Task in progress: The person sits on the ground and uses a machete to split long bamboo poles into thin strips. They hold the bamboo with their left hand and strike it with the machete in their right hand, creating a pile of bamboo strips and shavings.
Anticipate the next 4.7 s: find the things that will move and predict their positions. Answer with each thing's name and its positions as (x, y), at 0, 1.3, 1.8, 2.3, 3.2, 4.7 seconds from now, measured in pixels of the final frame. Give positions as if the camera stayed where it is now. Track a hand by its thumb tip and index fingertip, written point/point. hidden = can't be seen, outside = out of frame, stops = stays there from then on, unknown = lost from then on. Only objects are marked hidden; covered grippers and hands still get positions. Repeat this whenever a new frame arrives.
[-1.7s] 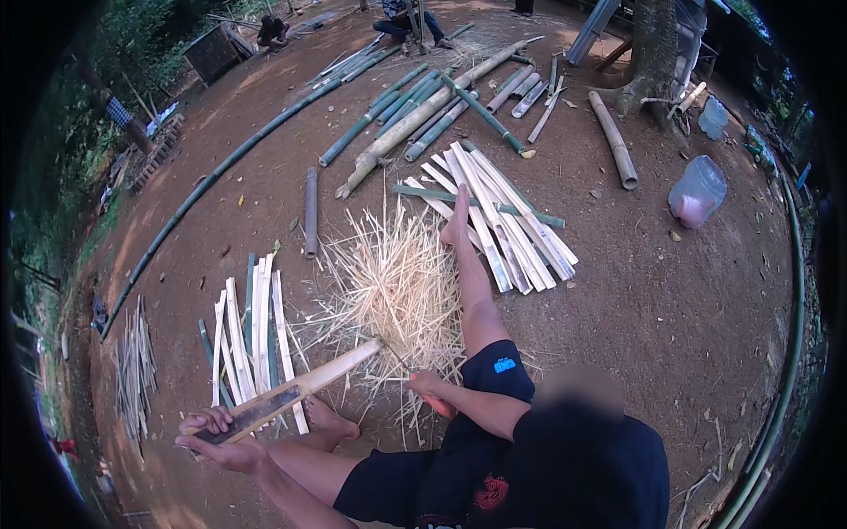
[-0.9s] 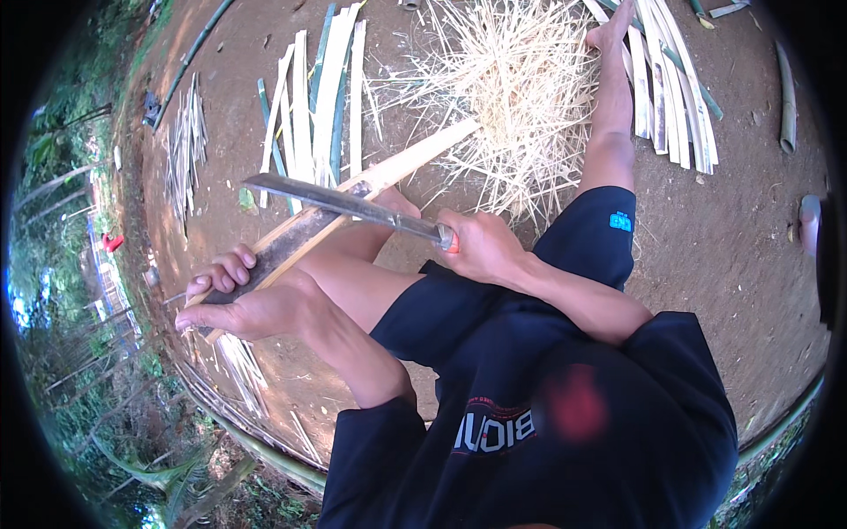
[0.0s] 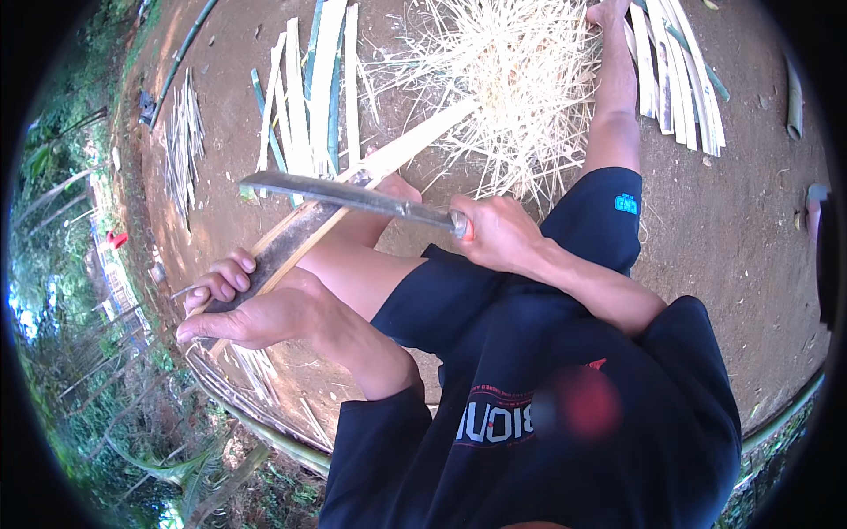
machete with orange handle: (397, 208) (455, 164) (466, 160) (440, 182) (484, 152) (519, 148)
bamboo slat, green outside and pale inside: (337, 201) (349, 193) (347, 183) (356, 176) (353, 181) (175, 226)
left hand: (178, 348)/(205, 298) (173, 341)/(202, 298) (161, 326)/(192, 290) (159, 328)/(192, 287) (155, 322)/(185, 286) (38, 366)/(44, 330)
right hand: (463, 232)/(465, 224) (502, 187)/(499, 182) (508, 192)/(506, 188) (494, 203)/(487, 191) (513, 184)/(512, 179) (476, 159)/(486, 113)

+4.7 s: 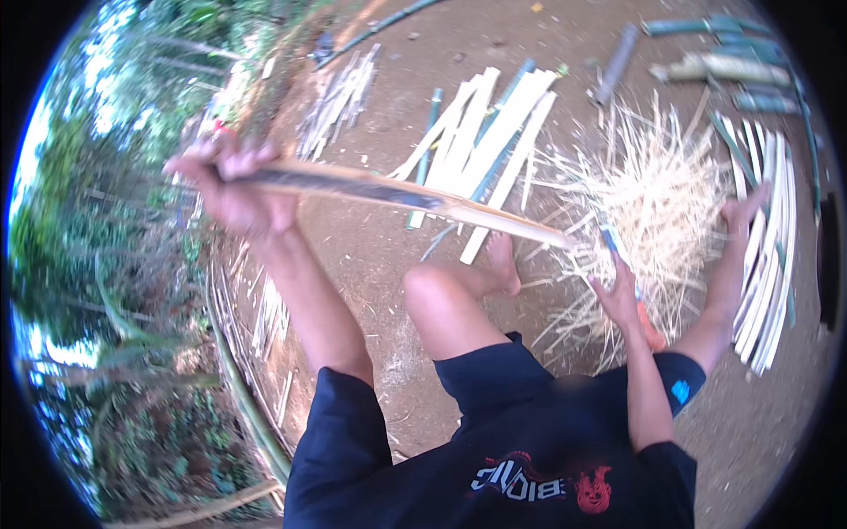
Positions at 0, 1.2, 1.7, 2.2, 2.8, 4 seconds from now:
machete with orange handle: (627, 284) (627, 284) (612, 294) (610, 292) (566, 252) (555, 287)
bamboo slat, green outside and pale inside: (390, 193) (572, 270) (480, 156) (464, 149) (448, 222) (472, 259)
left hand: (164, 175)/(205, 160) (521, 310)/(543, 301) (335, 118)/(344, 122) (320, 106)/(330, 102) (356, 197)/(349, 175) (351, 260)/(345, 247)
right hand: (591, 281)/(617, 248) (595, 252)/(569, 258) (607, 318)/(624, 309) (608, 311)/(622, 305) (546, 324)/(562, 306) (565, 336)/(569, 328)

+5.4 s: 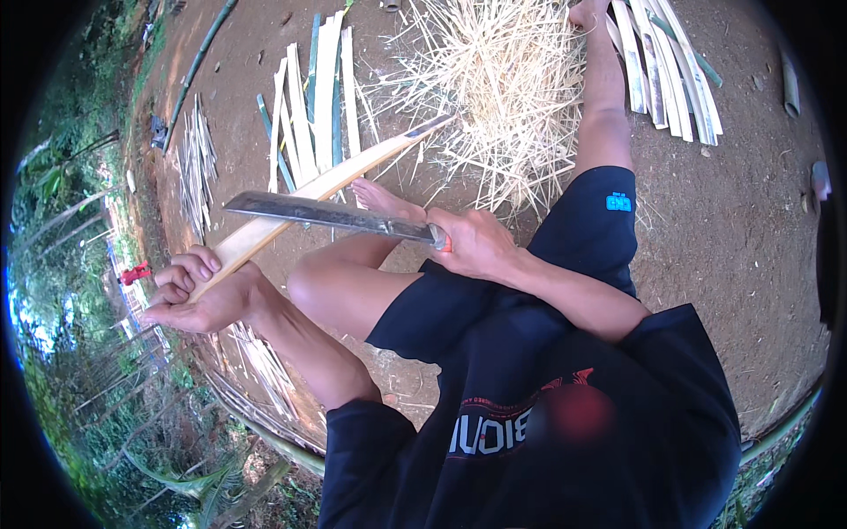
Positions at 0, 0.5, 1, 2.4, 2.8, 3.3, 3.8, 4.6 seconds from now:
machete with orange handle: (377, 225) (443, 172) (495, 145) (455, 148) (479, 153) (424, 178) (456, 165) (491, 141)
bamboo slat, green outside and pale inside: (318, 190) (315, 185) (302, 168) (317, 177) (321, 174) (317, 189) (320, 185) (314, 165)
left hand: (141, 324)/(179, 297) (142, 311)/(175, 294) (127, 272)/(141, 233) (143, 294)/(168, 290) (136, 284)/(158, 279) (160, 296)/(176, 290) (158, 289)/(172, 284) (148, 246)/(154, 243)
right hand: (436, 240)/(440, 229) (480, 198)/(482, 194) (510, 166)/(514, 169) (482, 174)/(484, 170) (486, 164)/(489, 165) (468, 207)/(468, 198) (486, 191)/(487, 185) (510, 156)/(513, 155)

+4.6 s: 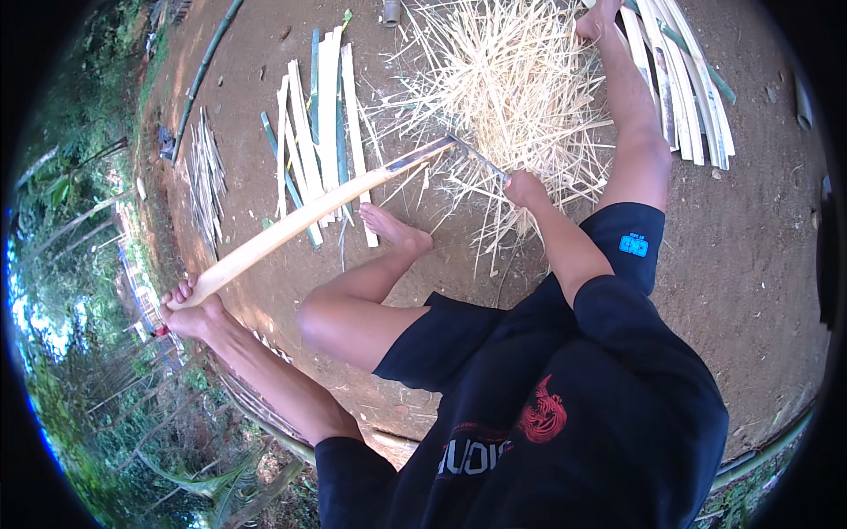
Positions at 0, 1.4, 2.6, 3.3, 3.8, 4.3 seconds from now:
machete with orange handle: (492, 168) (490, 168) (311, 250) (384, 217) (517, 167) (477, 175)
bamboo slat, green outside and pale inside: (315, 210) (307, 215) (279, 264) (277, 255) (288, 236) (288, 230)
left hand: (164, 299)/(169, 297) (169, 292)/(177, 301) (192, 300)/(176, 288) (193, 305)/(179, 296) (183, 295)/(172, 286) (171, 282)/(163, 278)
right hand: (512, 183)/(515, 180) (501, 189)/(505, 184) (372, 324)/(387, 303) (435, 283)/(441, 265) (525, 197)/(533, 199) (484, 214)/(492, 210)

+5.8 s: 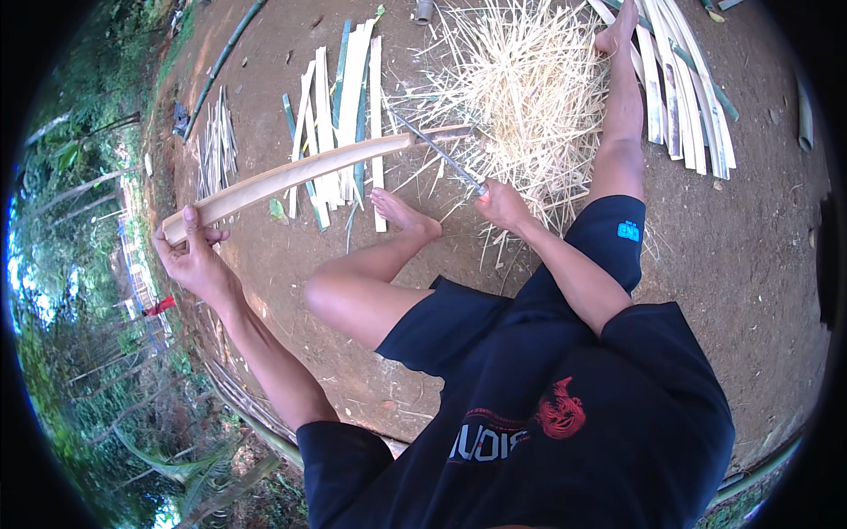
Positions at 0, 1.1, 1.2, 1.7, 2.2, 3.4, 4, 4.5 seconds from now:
machete with orange handle: (457, 167) (524, 182) stops
bamboo slat, green outside and pale inside: (318, 165) outside outside (482, 138) (345, 211) (342, 73) (507, 13) (468, 26)
left hand: (187, 207)/(182, 213) (335, 146)/(294, 85) (449, 214)/(417, 159) (450, 287)/(409, 254) (273, 315)/(259, 284) (195, 208)/(213, 195) (261, 114)/(257, 103) unknown
right hand: (480, 200)/(486, 197) (452, 99)/(452, 107) (481, 53)/(481, 73) (470, 125)/(467, 130) (373, 163)/(363, 188) (375, 115)/(390, 110) (513, 52)/(504, 83) (506, 99)/(486, 162)

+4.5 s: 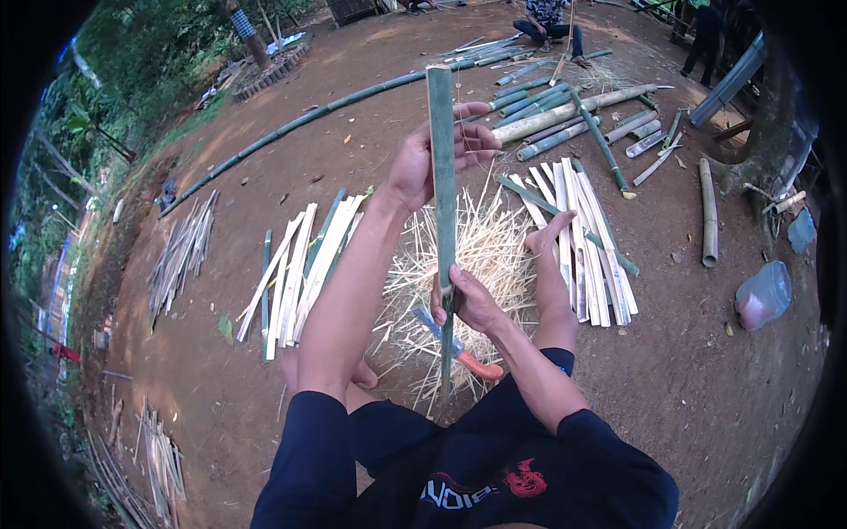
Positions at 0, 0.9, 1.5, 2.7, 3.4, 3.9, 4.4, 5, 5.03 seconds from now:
machete with orange handle: (457, 349) (457, 349) (454, 345) (398, 309) (390, 329) (445, 332) (467, 335) (414, 337) (414, 339)
bamboo slat, green outside and pale inside: (446, 218) (383, 258) (322, 255) (352, 289) (359, 302) (354, 309) (336, 317) (346, 318) (346, 318)
left hand: (443, 107)/(476, 108) (367, 152)/(352, 153) (258, 194)/(256, 197) (270, 247)/(273, 241) (244, 275)/(246, 262) (227, 277)/(229, 261) (197, 283)/(208, 280) (209, 298)/(227, 297) (209, 299)/(227, 299)
right hand: (457, 261)/(438, 300) (407, 264)/(403, 263) (473, 371)/(482, 359) (425, 364)/(431, 352) (429, 364)/(431, 360) (464, 358)/(467, 357) (472, 358)/(475, 361) (437, 372)/(437, 366) (437, 372)/(437, 368)

